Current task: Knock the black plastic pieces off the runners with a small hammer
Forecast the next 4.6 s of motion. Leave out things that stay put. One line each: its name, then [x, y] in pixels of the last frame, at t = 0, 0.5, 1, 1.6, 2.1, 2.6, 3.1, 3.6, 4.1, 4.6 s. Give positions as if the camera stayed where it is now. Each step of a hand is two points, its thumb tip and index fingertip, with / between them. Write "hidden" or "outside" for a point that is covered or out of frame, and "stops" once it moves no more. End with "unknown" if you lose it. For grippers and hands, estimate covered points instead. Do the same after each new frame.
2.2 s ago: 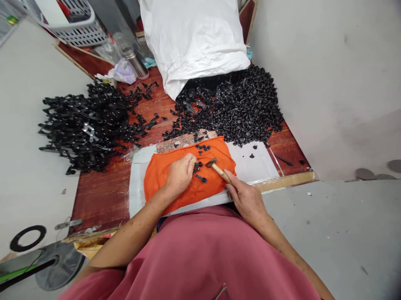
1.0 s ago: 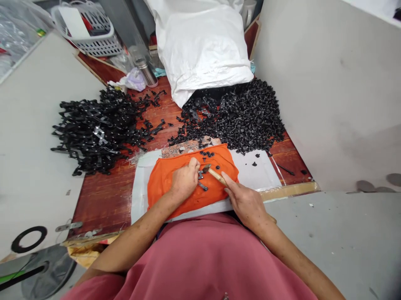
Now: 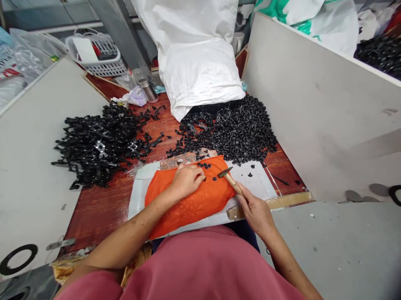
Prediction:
small hammer with wooden handle: [234, 185] [234, 185] [235, 186] [234, 186] [234, 185] [234, 187] [234, 187] [245, 185] [216, 183] [232, 181]
black plastic runner: hidden hidden hidden hidden hidden hidden [205, 127] [202, 195] [206, 211] [206, 189]
left hand: [203, 175]/[201, 179] [200, 173]/[200, 174] [208, 170]/[208, 172] [199, 176]/[199, 179] [198, 179]/[199, 182] [209, 144]/[213, 145] [207, 127]/[209, 128] [199, 189]/[192, 188] [211, 219]/[202, 205] [204, 192]/[206, 188]
right hand: [241, 196]/[236, 181] [240, 196]/[235, 182] [240, 196]/[235, 183] [239, 195]/[235, 183] [239, 195]/[234, 183] [240, 197]/[234, 183] [240, 197]/[234, 184] [245, 193]/[240, 183] [209, 198]/[208, 191] [215, 192]/[220, 193]

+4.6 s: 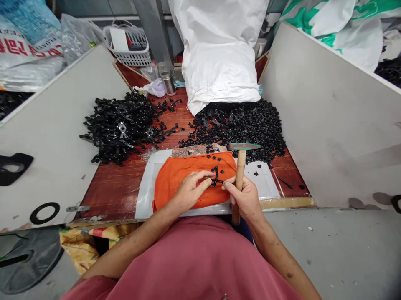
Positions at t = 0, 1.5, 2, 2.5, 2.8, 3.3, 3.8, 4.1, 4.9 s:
small hammer with wooden handle: [240, 173] [243, 186] [227, 177] [217, 181] [217, 180] [244, 183] [242, 183] [239, 175] [224, 173]
black plastic runner: [215, 178] [199, 179] [198, 179] [198, 179] [198, 178] [204, 166] [206, 168] [206, 169] [199, 177]
left hand: [213, 180]/[214, 178] [201, 173]/[193, 183] [200, 176]/[196, 183] [201, 176]/[196, 183] [198, 175]/[198, 176] [205, 168]/[204, 171] [208, 170]/[203, 172] [208, 170]/[204, 172] [194, 181]/[203, 181]
right hand: [223, 180]/[227, 184] [247, 199]/[244, 186] [233, 190]/[229, 172] [227, 192]/[220, 176] [226, 190]/[220, 175] [247, 195]/[245, 181] [246, 195]/[244, 181] [242, 190]/[240, 172] [231, 183]/[225, 169]

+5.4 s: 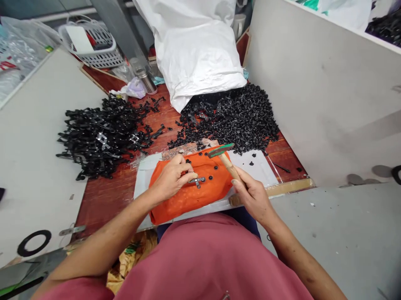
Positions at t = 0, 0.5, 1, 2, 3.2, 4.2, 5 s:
small hammer with wooden handle: [231, 168] [220, 168] [241, 178] [239, 186] [226, 181] [242, 175] [243, 176]
black plastic runner: [196, 180] [208, 183] [201, 185] [205, 184] [206, 184] hidden hidden
left hand: [196, 172]/[191, 177] [208, 180]/[215, 168] [200, 175]/[204, 175] [203, 173]/[204, 177] [203, 174]/[201, 175] unknown
right hand: [234, 180]/[228, 165] [214, 180]/[212, 180] [240, 191]/[236, 189] [242, 198]/[237, 193] [236, 194]/[230, 178] [246, 185]/[242, 174] [246, 185]/[240, 174]

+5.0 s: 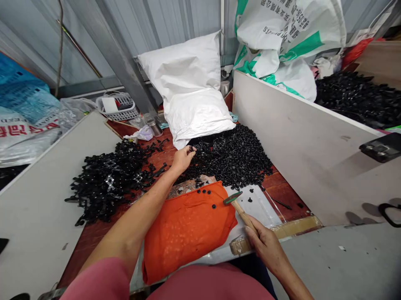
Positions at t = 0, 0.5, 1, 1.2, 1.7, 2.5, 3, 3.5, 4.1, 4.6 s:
small hammer with wooden handle: [243, 214] [244, 214] [246, 215] [231, 215] [233, 214] [241, 218] [228, 214] [228, 214] [230, 218] [229, 217]
black plastic runner: [190, 150] [187, 176] [206, 221] [217, 239] [218, 232] [206, 212] [206, 212] [199, 213] [193, 197] [195, 195]
left hand: [193, 153]/[195, 152] [192, 179]/[191, 176] [205, 219]/[206, 230] [218, 233]/[213, 247] [218, 226]/[220, 233] [207, 206]/[206, 213] [207, 207]/[206, 212] [190, 202]/[189, 197] [188, 193]/[189, 200] [192, 190]/[190, 200]
right hand: [246, 226]/[240, 212] [247, 226]/[241, 212] [245, 227]/[239, 217] [226, 236]/[223, 225] [224, 226]/[222, 224] [248, 233]/[241, 220] [239, 227]/[232, 208] [237, 228]/[232, 210] stops

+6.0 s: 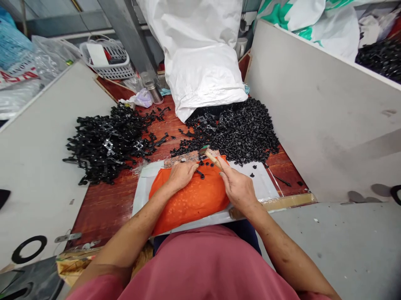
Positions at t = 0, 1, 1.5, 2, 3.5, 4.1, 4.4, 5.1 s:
small hammer with wooden handle: [217, 163] [221, 163] [232, 168] [226, 181] [232, 174] [220, 165] [220, 166] [250, 178]
black plastic runner: [198, 169] [200, 172] [213, 169] [210, 176] [205, 167] [206, 167] [205, 168] [147, 132]
left hand: [197, 165]/[198, 170] [199, 168]/[197, 176] [199, 170]/[197, 159] [208, 170]/[208, 164] [201, 159]/[203, 161] [201, 159]/[202, 161] [201, 159]/[202, 161] [141, 127]/[139, 124]
right hand: [223, 175]/[218, 158] [222, 173]/[218, 160] [221, 179]/[223, 177] [216, 191]/[215, 188] [239, 189]/[234, 171] [229, 178]/[223, 162] [228, 178]/[222, 163] [255, 187]/[251, 175]

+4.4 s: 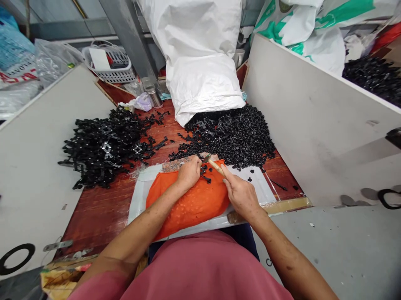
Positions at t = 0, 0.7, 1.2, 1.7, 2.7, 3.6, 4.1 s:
small hammer with wooden handle: [219, 169] [248, 182] [248, 184] stops
black plastic runner: [204, 171] [147, 135] hidden hidden hidden hidden hidden
handful of black plastic pieces: hidden hidden hidden hidden hidden [230, 144] [194, 177]
left hand: [199, 163]/[200, 164] [141, 129]/[139, 126] [193, 159]/[195, 160] [195, 146]/[193, 146] [184, 143]/[176, 142] [230, 138]/[228, 140] [191, 164]/[194, 166]
right hand: [226, 182]/[221, 166] [252, 191]/[248, 179] [252, 192]/[250, 190] [253, 192]/[252, 189] [233, 161]/[237, 150] [226, 153]/[229, 135] [198, 179]/[190, 167]

